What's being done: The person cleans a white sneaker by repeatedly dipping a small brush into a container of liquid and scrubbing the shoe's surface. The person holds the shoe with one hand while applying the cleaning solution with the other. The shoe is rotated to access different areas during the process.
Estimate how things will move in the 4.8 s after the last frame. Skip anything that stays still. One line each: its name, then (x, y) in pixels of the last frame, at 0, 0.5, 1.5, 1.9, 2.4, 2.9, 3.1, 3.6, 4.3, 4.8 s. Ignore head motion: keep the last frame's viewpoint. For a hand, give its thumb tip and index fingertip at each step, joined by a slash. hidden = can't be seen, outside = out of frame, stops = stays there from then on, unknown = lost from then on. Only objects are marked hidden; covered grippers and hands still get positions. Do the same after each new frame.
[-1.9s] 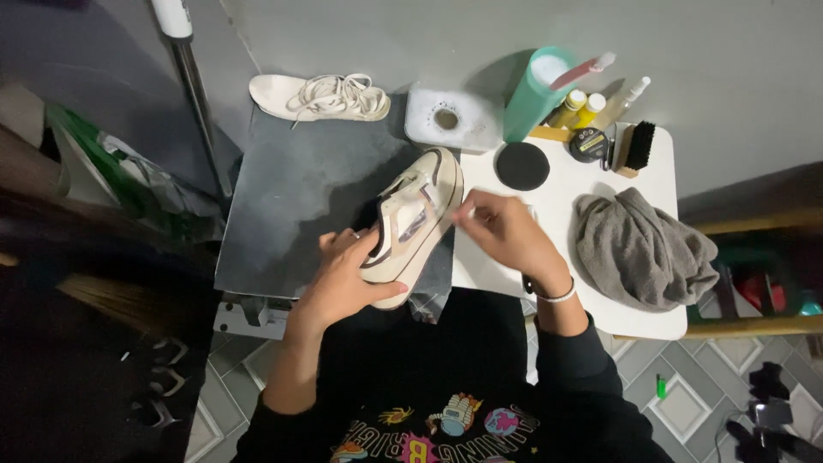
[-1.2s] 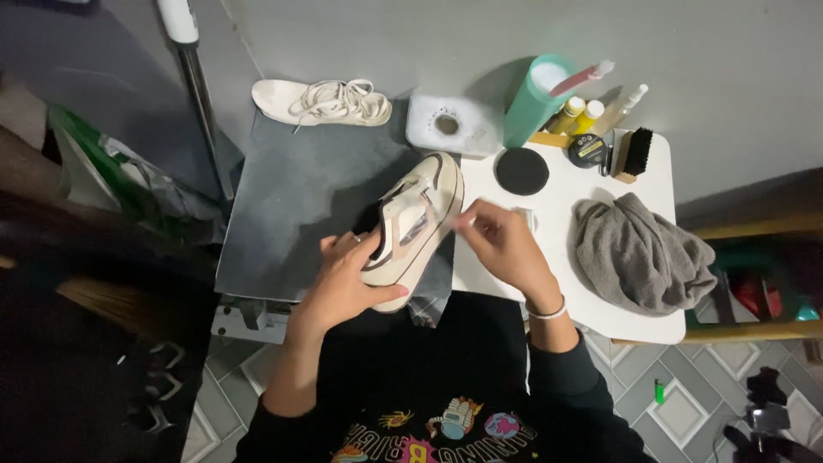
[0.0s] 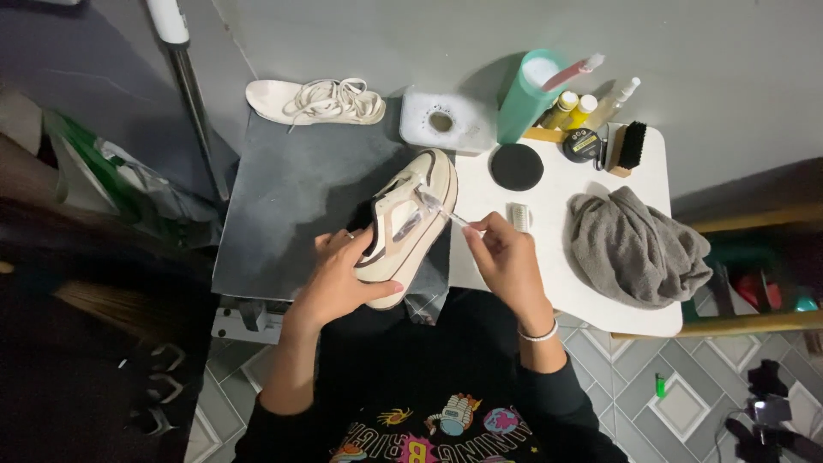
small clear toothbrush: (455, 219) (436, 235) (441, 230) (421, 251) (416, 244) (417, 231) (412, 232) (413, 250) (457, 120) (457, 120)
left hand: (404, 289)/(380, 228) (397, 291)/(373, 228) (400, 291)/(375, 224) (403, 292)/(379, 232) (402, 292)/(377, 232) (399, 292)/(373, 237) (400, 292)/(376, 229) (404, 290)/(378, 231) (405, 292)/(378, 239) (402, 292)/(375, 252)
right hand: (468, 232)/(471, 237) (450, 252)/(453, 260) (455, 250)/(455, 255) (433, 263)/(435, 271) (430, 253)/(435, 259) (430, 243)/(432, 246) (428, 247)/(431, 251) (431, 262)/(433, 265) (468, 131)/(467, 125) (466, 129)/(466, 124)

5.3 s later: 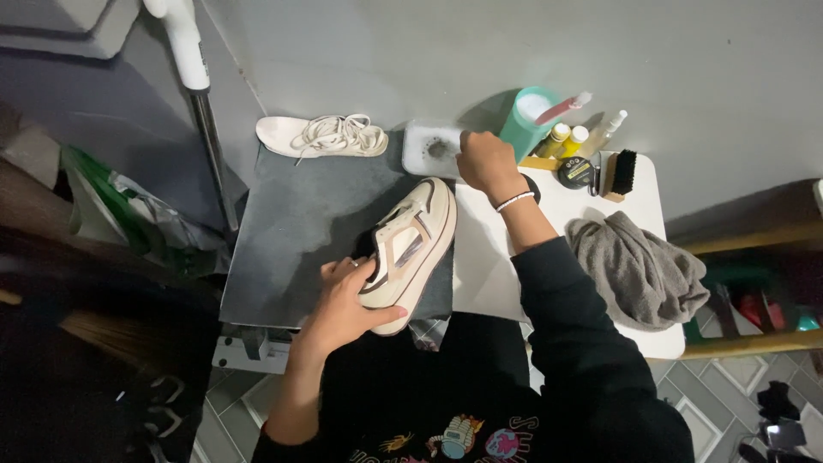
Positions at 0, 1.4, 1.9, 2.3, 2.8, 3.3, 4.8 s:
small clear toothbrush: (454, 150) (446, 228) (446, 220) (458, 214) (441, 247) (439, 252) (437, 246)
left hand: (407, 315)/(380, 273) (409, 315)/(382, 262) (409, 316)/(381, 264) (407, 315)/(387, 271) (410, 316)/(391, 270) (409, 314)/(389, 267) (410, 316)/(386, 257)
right hand: (465, 160)/(466, 155) (468, 239)/(468, 239) (467, 234)/(468, 232) (475, 226)/(475, 227) (463, 254)/(462, 261) (450, 261)/(447, 267) (445, 254)/(447, 262)

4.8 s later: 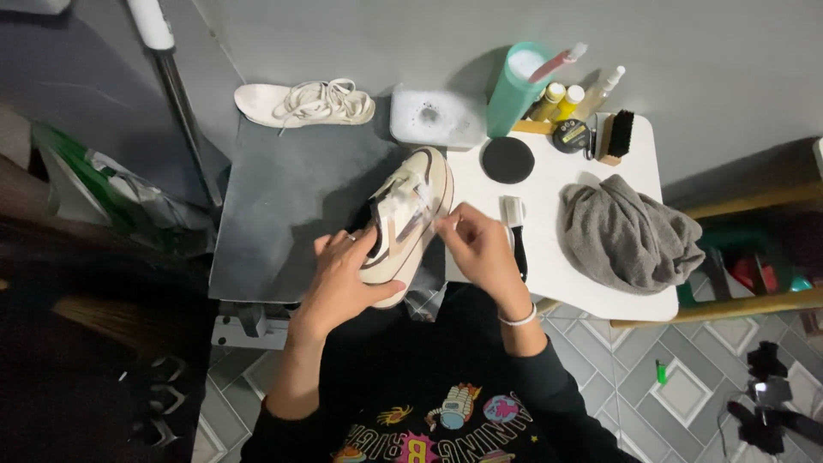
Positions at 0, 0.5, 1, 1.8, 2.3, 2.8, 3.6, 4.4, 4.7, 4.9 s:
small clear toothbrush: (431, 216) (443, 209) (437, 213) (437, 235) (417, 262) (416, 261) (405, 266) (412, 250) (409, 259) (416, 257)
left hand: (405, 289)/(379, 230) (406, 288)/(383, 233) (405, 290)/(379, 236) (402, 287)/(378, 262) (403, 288)/(376, 266) (401, 287)/(373, 261) (402, 286)/(376, 256) (399, 286)/(373, 254) (400, 287)/(376, 243) (400, 290)/(377, 247)
right hand: (439, 224)/(441, 233) (450, 216)/(454, 220) (448, 219)/(448, 225) (455, 240)/(461, 274) (432, 260)/(443, 299) (429, 261)/(442, 295) (416, 264)/(435, 297) (425, 252)/(438, 285) stops

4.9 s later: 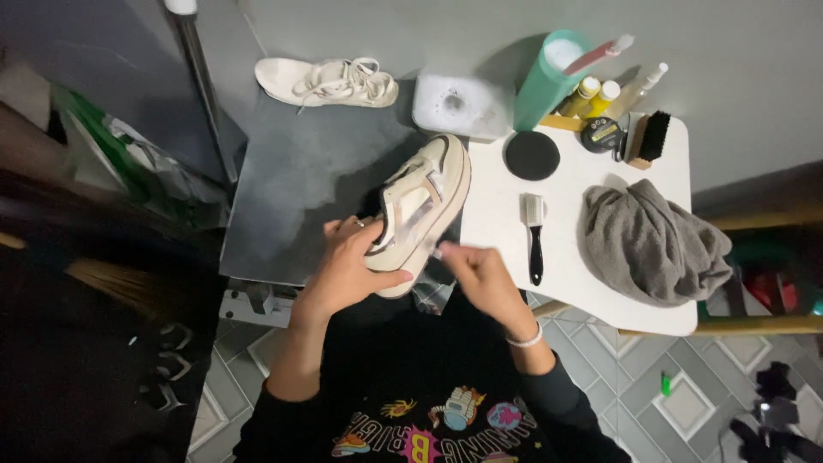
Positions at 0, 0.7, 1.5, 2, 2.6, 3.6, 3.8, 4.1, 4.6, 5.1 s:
small clear toothbrush: (430, 250) (441, 239) (448, 225) (454, 219) (445, 217) (452, 217) (450, 216) (449, 210) (458, 205) (449, 209)
left hand: (411, 282)/(390, 235) (412, 280)/(386, 244) (414, 281)/(387, 228) (414, 280)/(391, 226) (415, 278)/(390, 219) stops
right hand: (441, 248)/(453, 285) (458, 245)/(469, 280) (465, 233)/(460, 245) (471, 231)/(468, 230) (467, 231)/(460, 229) (475, 233)/(473, 225) (468, 233)/(468, 226) (469, 225)/(466, 218) (479, 222)/(476, 212) (470, 220)/(462, 220)

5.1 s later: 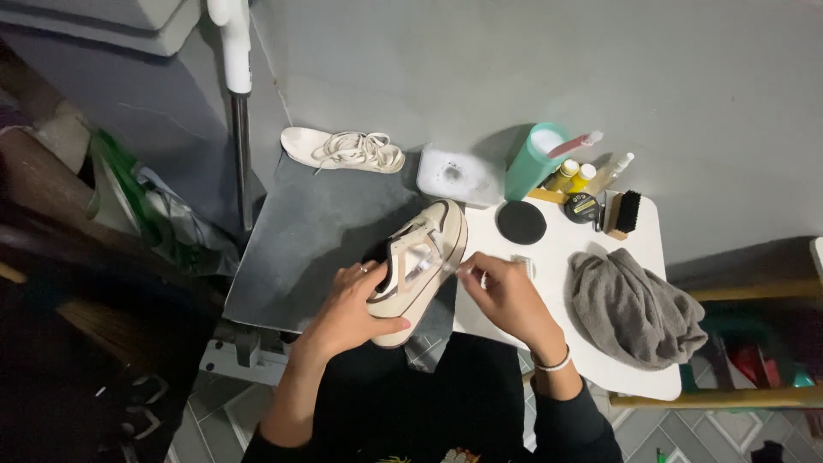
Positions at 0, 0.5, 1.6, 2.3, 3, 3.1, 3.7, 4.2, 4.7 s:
white sneaker with brown trim: (417, 269) (416, 267) (410, 265) (416, 268) (419, 271) (420, 270) (427, 274) stops
small clear toothbrush: (446, 265) (438, 257) (434, 259) (452, 257) (471, 228) (471, 225) (472, 213) (475, 222) (455, 242)
left hand: (409, 329)/(388, 268) (407, 328)/(392, 262) (402, 327)/(384, 257) (407, 327)/(390, 263) (410, 329)/(397, 269) (412, 330)/(398, 282) (412, 330)/(405, 281) (422, 335)/(433, 290) (422, 335)/(437, 293)
right hand: (465, 277)/(458, 276) (454, 265)/(450, 271) (452, 268)/(449, 271) (468, 264)/(467, 271) (488, 236)/(483, 237) (489, 232)/(485, 232) (492, 224)/(488, 224) (493, 235)/(489, 232) (471, 247)/(470, 249)

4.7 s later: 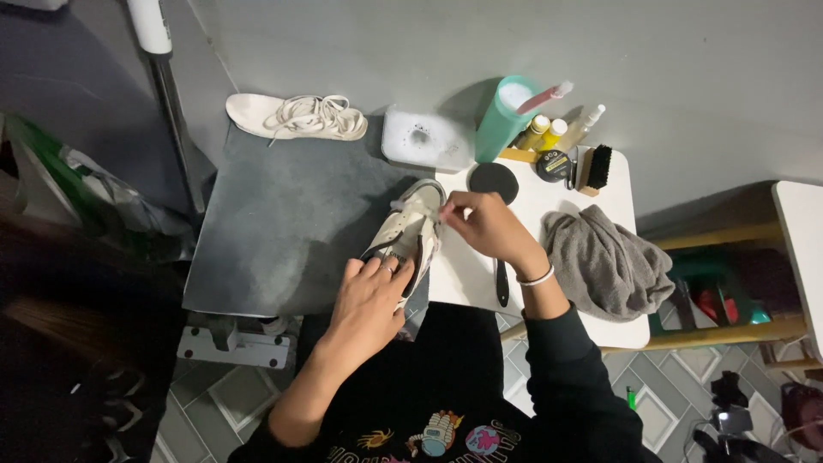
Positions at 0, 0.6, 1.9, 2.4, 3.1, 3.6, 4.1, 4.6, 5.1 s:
small clear toothbrush: (426, 210) (431, 201) (449, 201) (450, 207) (435, 209) (439, 212) (430, 202) (441, 200) (446, 199)
left hand: (398, 308)/(410, 264) (398, 309)/(412, 265) (397, 306)/(397, 255) (396, 305)/(393, 252) (391, 304)/(375, 258) (392, 305)/(378, 262) (392, 304)/(381, 265) (390, 303)/(375, 270) (391, 301)/(373, 263)
right hand: (443, 214)/(442, 215) (454, 207)/(449, 208) (465, 209)/(460, 210) (467, 214)/(464, 215) (456, 218)/(456, 223) (468, 222)/(461, 222) (447, 211)/(442, 206) (462, 203)/(450, 199) (464, 212)/(463, 206)

